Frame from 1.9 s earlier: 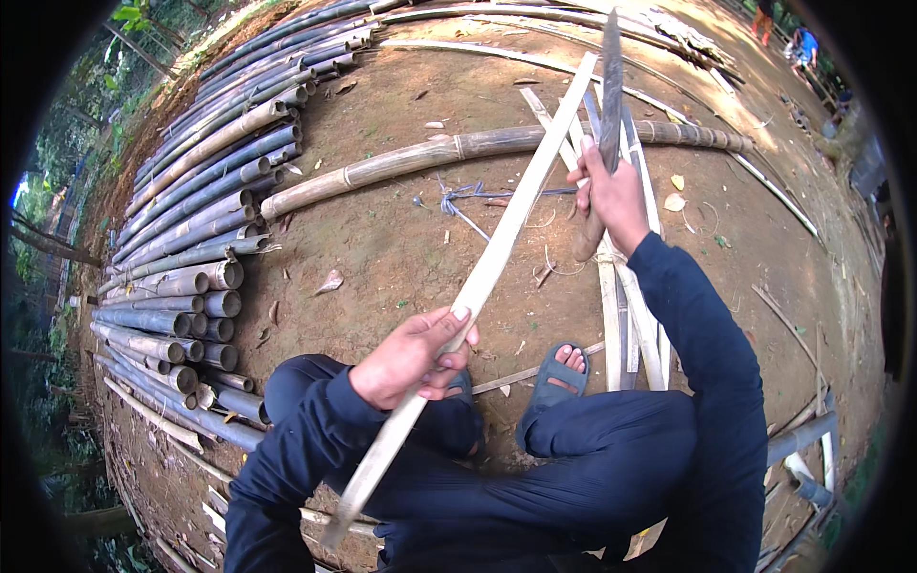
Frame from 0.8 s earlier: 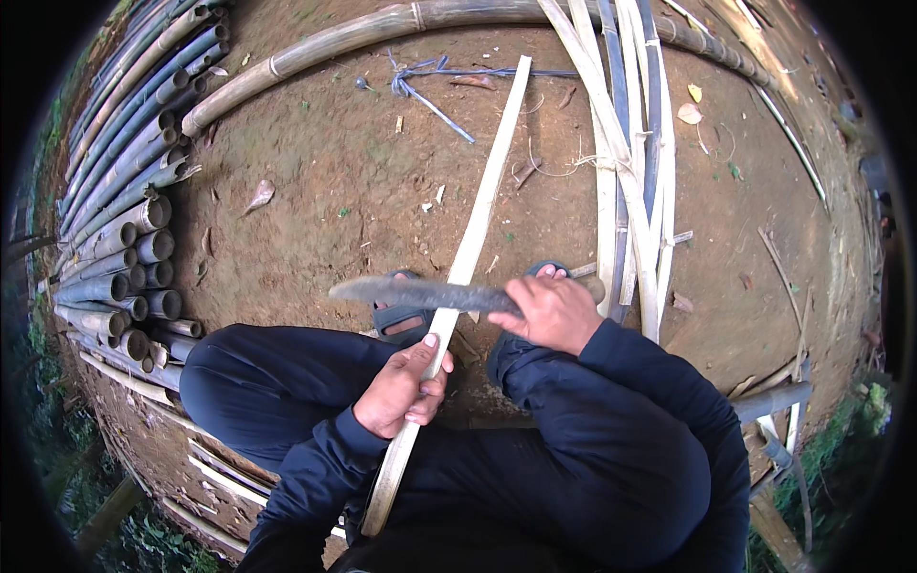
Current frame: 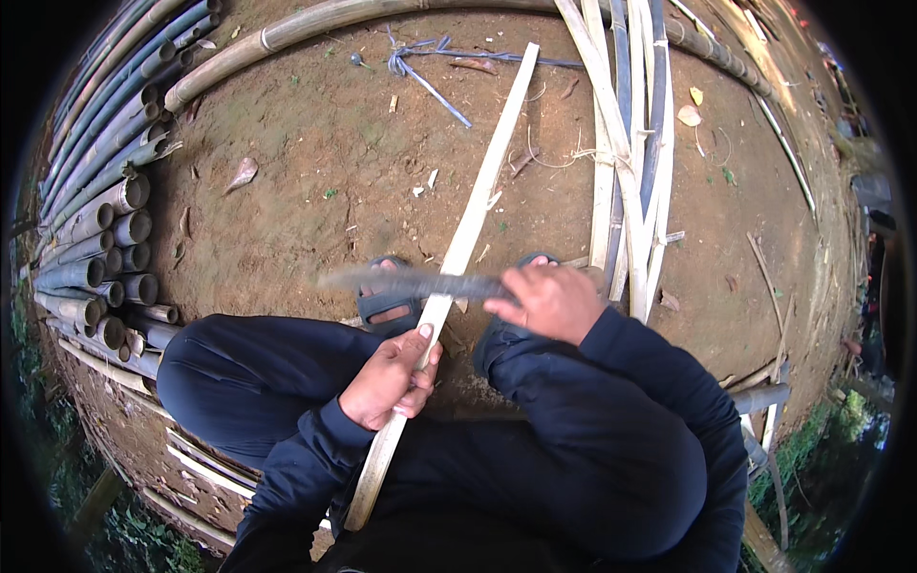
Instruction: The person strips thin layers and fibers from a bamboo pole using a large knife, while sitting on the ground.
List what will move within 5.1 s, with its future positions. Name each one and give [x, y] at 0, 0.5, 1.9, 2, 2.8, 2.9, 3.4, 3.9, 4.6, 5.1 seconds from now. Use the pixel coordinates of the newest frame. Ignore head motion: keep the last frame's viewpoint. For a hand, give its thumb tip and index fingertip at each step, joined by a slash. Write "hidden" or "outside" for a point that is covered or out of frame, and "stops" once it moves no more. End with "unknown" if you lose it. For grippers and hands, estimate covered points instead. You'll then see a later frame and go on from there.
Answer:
flat bamboo strip: [447, 284] [446, 287] [451, 281] [449, 282] [451, 275] [441, 277] [438, 277] [422, 273] [406, 304] [410, 304]
large knife: [451, 286] [499, 212] [500, 217] [486, 235] [517, 194] [488, 218] [493, 191] [546, 131] [479, 184] [531, 125]
left hand: [429, 327]/[436, 360] [428, 327]/[433, 355] [432, 332]/[437, 356] [432, 333]/[437, 357] [429, 330]/[434, 350] [425, 332]/[431, 351] [421, 336]/[427, 356] [384, 350]/[388, 371] [344, 442]/[353, 457] [350, 446]/[359, 461]
right hand: [500, 297]/[527, 282] [522, 247]/[548, 239] [512, 270]/[539, 268] [508, 274]/[534, 270] [520, 248]/[548, 244] [519, 241]/[547, 236] [525, 212]/[552, 204] [552, 157]/[572, 169] [510, 198]/[529, 203] [547, 153]/[561, 177]

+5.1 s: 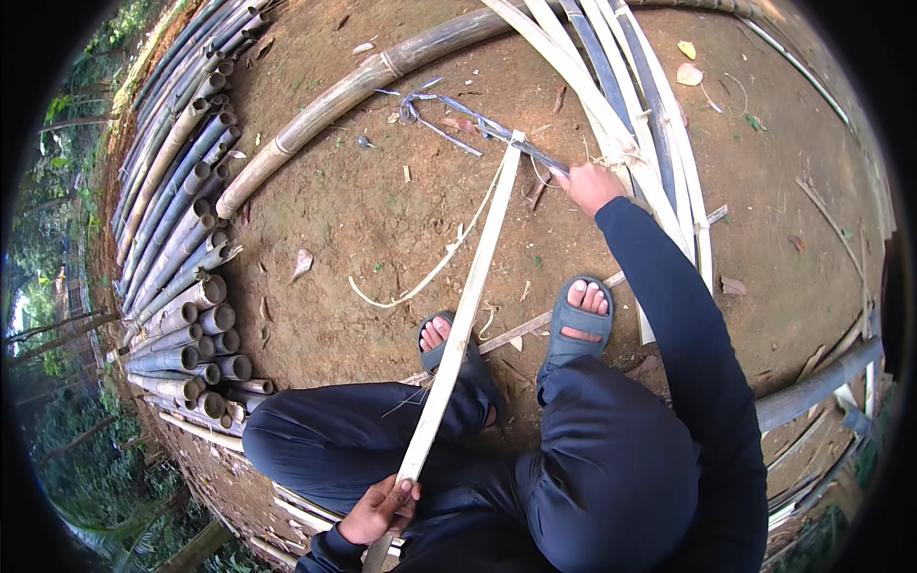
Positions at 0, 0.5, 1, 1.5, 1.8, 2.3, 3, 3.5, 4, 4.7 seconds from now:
flat bamboo strip: [453, 354] [459, 345] [461, 351] [471, 354] [470, 358] [469, 357] [462, 351] [466, 343] [456, 343] [440, 298]
large knife: [530, 150] [527, 158] [480, 369] [497, 320] [501, 317] [521, 235] [521, 199] [558, 153] [526, 212] [449, 310]
left hand: [411, 482]/[421, 495] [411, 479]/[428, 490] [411, 470]/[435, 489] [426, 474]/[441, 497] [427, 472]/[440, 495] [428, 472]/[438, 494] [411, 478]/[420, 501] [413, 479]/[425, 501] [407, 470]/[424, 488] [406, 357]/[461, 376]
right hand: [554, 173]/[580, 190] [548, 182]/[572, 198] [519, 377]/[536, 344] [532, 338]/[555, 320] [534, 329]/[556, 311] [551, 259]/[572, 255] [542, 202]/[566, 208] [561, 180]/[582, 197] [551, 243]/[570, 258] [484, 335]/[514, 308]

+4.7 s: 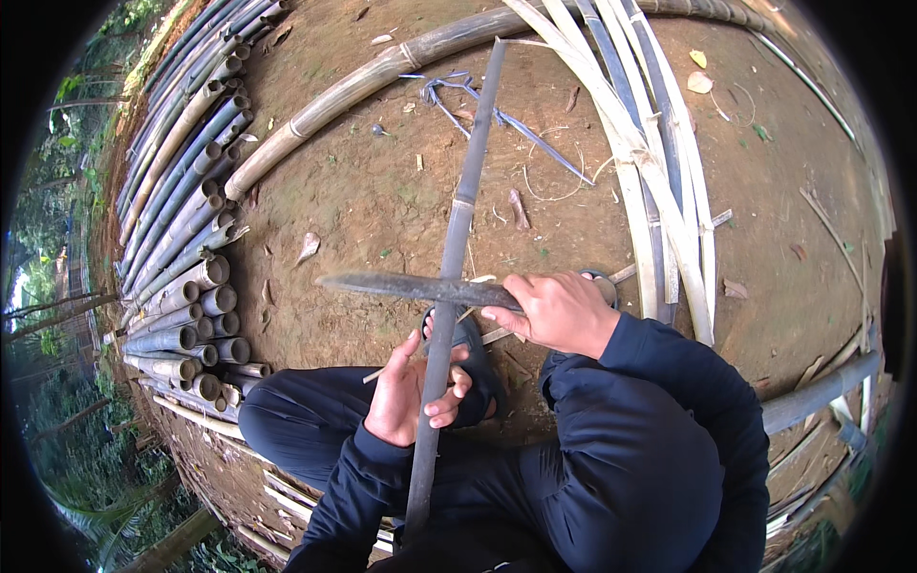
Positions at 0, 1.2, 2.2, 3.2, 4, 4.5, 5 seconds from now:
flat bamboo strip: [450, 279] [451, 296] [449, 307] [455, 304] [452, 303] [453, 297] [448, 293]
large knife: [458, 291] [522, 171] [477, 286] [522, 205] [481, 293] [519, 212] [474, 287]
left hand: [412, 336]/[466, 359] [432, 376]/[447, 402] [436, 383]/[443, 412] [438, 381]/[445, 413] [440, 378]/[448, 407] [432, 379]/[444, 407] [426, 376]/[444, 403]
right hand: [492, 317]/[522, 294] [527, 183]/[532, 202] [511, 260]/[536, 276] [541, 223]/[556, 245] [523, 269]/[542, 282] [539, 224]/[551, 249] [527, 302]/[498, 275]

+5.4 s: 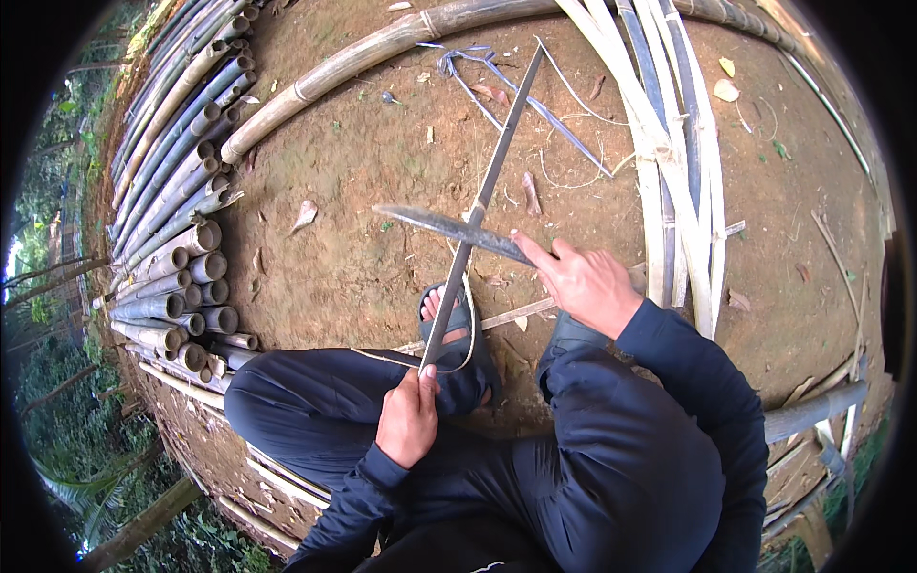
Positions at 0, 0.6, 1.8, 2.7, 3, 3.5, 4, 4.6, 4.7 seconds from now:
flat bamboo strip: [453, 284] [454, 285] [448, 295] [457, 308] [453, 308] stops
large knife: [490, 241] [494, 228] [501, 193] [512, 189] [491, 224] [498, 207] [517, 159] [560, 101] [550, 117]
left hand: [429, 368]/[429, 393] [432, 373]/[425, 391] [425, 393]/[419, 409] [414, 445]/[409, 460] [411, 444]/[408, 453] [414, 444]/[413, 451] [412, 446]/[410, 463] stops
right hand: [552, 281]/[516, 241] [562, 257]/[533, 224] [557, 199]/[558, 193] [537, 222]/[562, 226] [524, 248]/[546, 243] [533, 219]/[556, 221] [548, 175]/[569, 187] [575, 116]/[597, 142] [571, 121]/[593, 146]

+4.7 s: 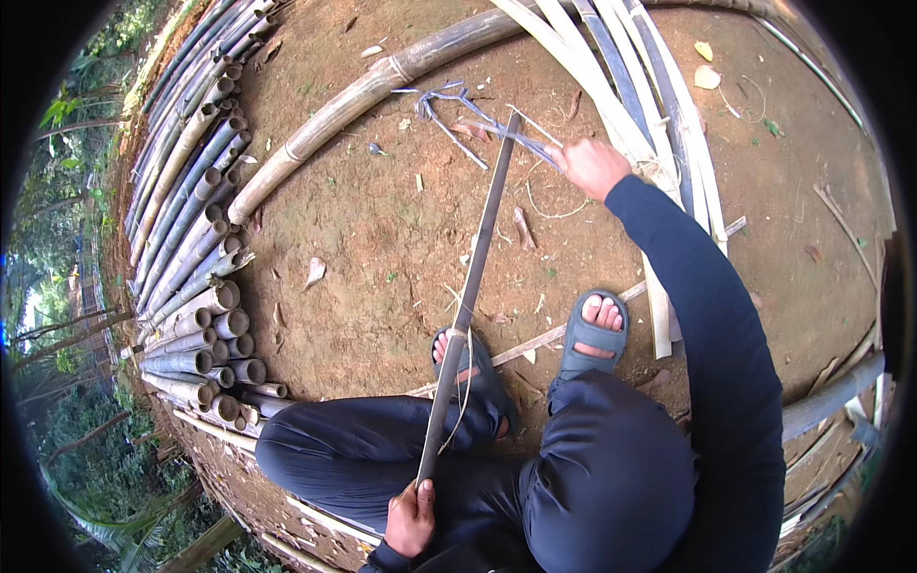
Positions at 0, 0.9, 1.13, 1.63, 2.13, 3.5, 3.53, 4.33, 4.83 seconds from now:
flat bamboo strip: [456, 344] [465, 333] [458, 343] [464, 362] [465, 369] [468, 352] [467, 351] [470, 334] [474, 329]
large knife: [530, 143] [536, 183] [491, 320] [499, 322] [506, 260] [524, 133] [523, 129] [537, 106] [530, 130]
left hand: [426, 479]/[427, 497] [428, 475]/[444, 488] [426, 455]/[442, 473] [444, 436]/[453, 462] [445, 436]/[453, 462] [440, 437]/[448, 464] [440, 437]/[448, 464] [435, 437]/[440, 466] [437, 438]/[442, 467]
right hand: [551, 144]/[579, 165] [556, 205]/[571, 222] [520, 341]/[535, 325] [519, 349]/[536, 329] [527, 300]/[554, 290] [541, 145]/[570, 160] [540, 144]/[569, 159] [546, 123]/[572, 145] [542, 151]/[565, 166]

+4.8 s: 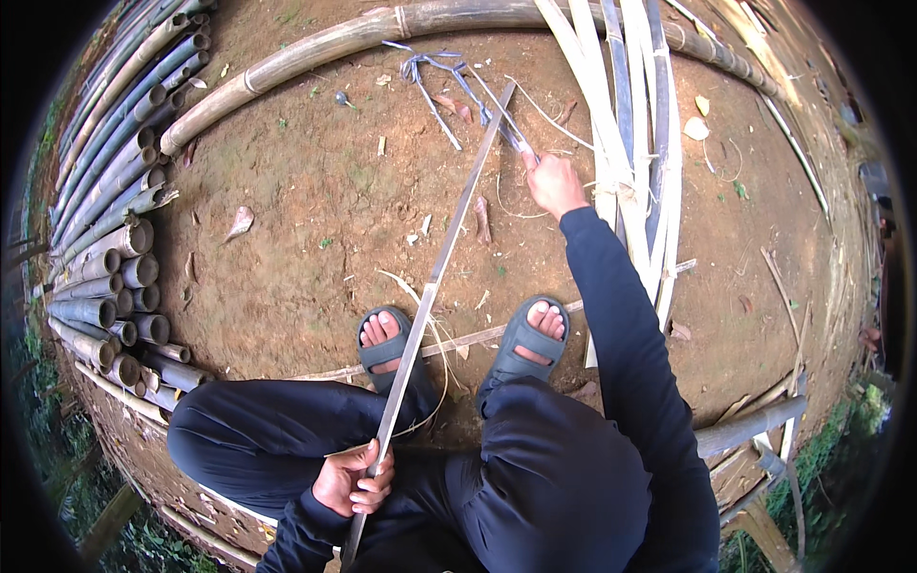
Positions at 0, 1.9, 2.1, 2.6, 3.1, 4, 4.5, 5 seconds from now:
flat bamboo strip: [420, 322] hidden [50, 166] [205, 265] [307, 295] [477, 300] [430, 309] [410, 329]
large knife: [513, 129] [508, 174] [511, 216] [534, 231] [590, 229] [583, 192] [475, 228] [384, 395]
left hand: [371, 438]/[377, 470] [57, 251]/[138, 225] [149, 301]/[245, 248] [101, 260]/[50, 225] [233, 297]/[188, 273] [414, 379]/[443, 402] [396, 377]/[406, 401] [392, 375]/[401, 385]
right hand: [521, 153]/[535, 173] [371, 378]/[497, 301] [448, 387]/[503, 330] [595, 346]/[651, 313] [681, 293]/[710, 265] [490, 224]/[544, 217] [477, 273]/[506, 286] [410, 427]/[442, 398]

